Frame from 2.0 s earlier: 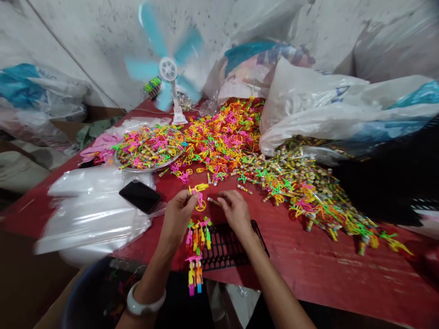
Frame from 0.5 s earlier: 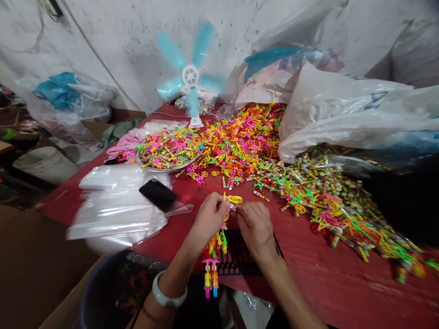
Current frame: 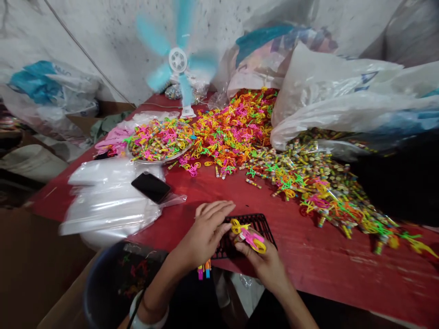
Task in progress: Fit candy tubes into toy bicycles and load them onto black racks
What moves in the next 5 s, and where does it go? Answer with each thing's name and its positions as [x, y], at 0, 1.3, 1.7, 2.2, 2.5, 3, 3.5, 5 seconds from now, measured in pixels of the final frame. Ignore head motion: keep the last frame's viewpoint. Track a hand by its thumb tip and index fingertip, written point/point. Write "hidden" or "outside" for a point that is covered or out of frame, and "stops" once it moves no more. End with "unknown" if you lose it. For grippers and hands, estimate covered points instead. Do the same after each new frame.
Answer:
black slotted plastic rack: [239, 236] [239, 235] [239, 235] [238, 231] [238, 226] [238, 226] [242, 232] [243, 223]
pink toy bicycle with yellow wheels: [249, 238] [215, 263] [217, 267] [218, 263] [217, 252] stops
green toy bicycle with yellow wheels: hidden hidden hidden hidden hidden [284, 184] [253, 202] [220, 217]
left hand: [230, 226]/[239, 212] [221, 242]/[227, 226] [217, 243]/[223, 243] [221, 239]/[221, 242] [217, 230]/[218, 235] [215, 220]/[219, 217] [245, 208]/[246, 199] [229, 210]/[229, 197]
right hand: [237, 240]/[233, 236] [221, 257]/[207, 246] [221, 259]/[216, 242] [220, 254]/[209, 246] [227, 235]/[219, 236] [287, 191]/[284, 191] [256, 212]/[258, 207] [225, 219]/[216, 214]

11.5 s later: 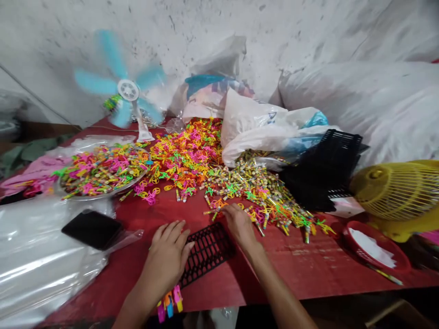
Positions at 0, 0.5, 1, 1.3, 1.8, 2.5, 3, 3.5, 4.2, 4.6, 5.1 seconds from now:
black slotted plastic rack: [201, 253] [199, 254] [198, 254] [202, 254] [199, 253] [200, 255] [200, 254] [198, 255] [191, 264] [191, 264] [199, 253]
orange toy bicycle with pink wheel: hidden [222, 208] [206, 255] [205, 271] [202, 281] [182, 293] [183, 298] [181, 292] stops
yellow toy bicycle with candy tube: hidden hidden hidden hidden hidden hidden hidden [225, 209] [203, 224] [203, 236] [191, 239]
left hand: [190, 241]/[191, 232] [189, 243]/[191, 224] [174, 266]/[182, 243] [170, 274]/[182, 255] [188, 272]/[196, 261] [175, 271]/[187, 254] [185, 276]/[189, 262] [183, 273]/[190, 259] [189, 230]/[195, 222] [187, 230]/[192, 227] [182, 229]/[188, 231]
right hand: [223, 211]/[220, 212] [226, 212]/[226, 210] [199, 269]/[208, 267] [189, 284]/[194, 278] [192, 285]/[191, 285] [188, 284]/[177, 284] [187, 283]/[175, 275] [215, 231]/[214, 234] [203, 246]/[199, 244] [190, 255]/[192, 250] [183, 243]/[183, 245]

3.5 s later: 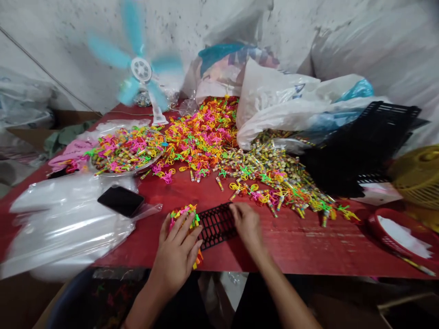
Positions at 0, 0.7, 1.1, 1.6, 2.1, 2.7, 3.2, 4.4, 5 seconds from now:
yellow toy bicycle with candy tube: [238, 189] [216, 200] [216, 211] [205, 214] [199, 220] [199, 223] [199, 223] hidden hidden
pink toy bicycle with green handlebars: hidden hidden hidden hidden hidden hidden [229, 196] [201, 242] [202, 253]
left hand: [198, 240]/[204, 229] [203, 204]/[209, 198] [201, 205]/[206, 202] [197, 205]/[202, 207] [200, 205]/[198, 208] [197, 205]/[195, 209] [199, 207]/[198, 206] [195, 220]/[205, 214] [207, 231]/[212, 218]
right hand: [227, 209]/[226, 212] [216, 218]/[213, 217] [204, 225]/[206, 222] [198, 217]/[198, 219] [205, 222]/[192, 214] [263, 190]/[257, 191] [232, 202]/[237, 202] [206, 249]/[199, 244] [208, 253]/[193, 238]

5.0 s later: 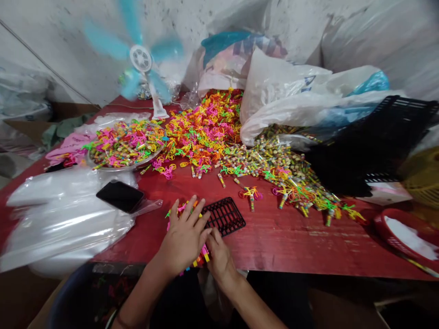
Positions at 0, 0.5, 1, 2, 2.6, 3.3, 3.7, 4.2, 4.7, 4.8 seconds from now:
black slotted plastic rack: [215, 220] [214, 223] [211, 226] [215, 219] [217, 225] [214, 233] [213, 234] [213, 234] [216, 232] [216, 231]
yellow toy bicycle with red wheel: [250, 194] [250, 194] [221, 211] [212, 245] [209, 258] stops
yellow toy bicycle with purple wheels: hidden hidden hidden hidden hidden [228, 205] [221, 213] [214, 215] [211, 217] [209, 218]
left hand: [208, 227]/[213, 215] [212, 229]/[212, 208] [210, 205]/[212, 206] [211, 226]/[211, 229] [214, 240]/[215, 233] [208, 209]/[211, 198] [205, 208]/[210, 201] [204, 207]/[209, 205] [203, 206]/[208, 201] [206, 208]/[210, 201]
right hand: [209, 249]/[194, 233] [247, 198]/[253, 204] [216, 222]/[218, 221] [215, 248]/[204, 242] [245, 213]/[242, 212] [224, 219]/[223, 212] [213, 221]/[212, 215] [214, 219]/[211, 219] [211, 222]/[203, 221] [210, 223]/[201, 220]

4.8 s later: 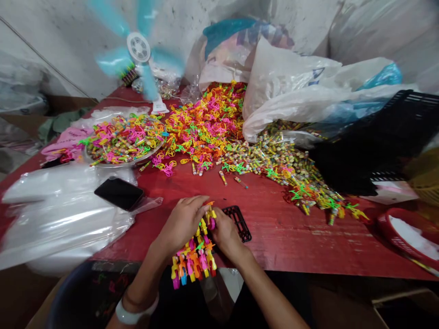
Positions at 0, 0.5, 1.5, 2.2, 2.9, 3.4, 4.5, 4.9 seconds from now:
green toy bicycle with red wheels: hidden [303, 193] [223, 212] [211, 219] hidden hidden hidden hidden
orange toy bicycle with candy tube: hidden hidden hidden hidden [288, 191] [227, 210] [220, 257] [221, 249]
left hand: [208, 207]/[212, 200] [211, 208]/[209, 212] [207, 206]/[214, 200] [217, 216]/[217, 200] [217, 214]/[214, 207] [213, 207]/[220, 204] [224, 251]/[223, 229] [223, 254]/[225, 222]
right hand: [211, 222]/[201, 218] [283, 200]/[287, 197] [216, 223]/[219, 223] [215, 224]/[205, 220] [275, 201]/[278, 204] [218, 228]/[218, 226] [216, 255]/[208, 243] [218, 247]/[211, 245]

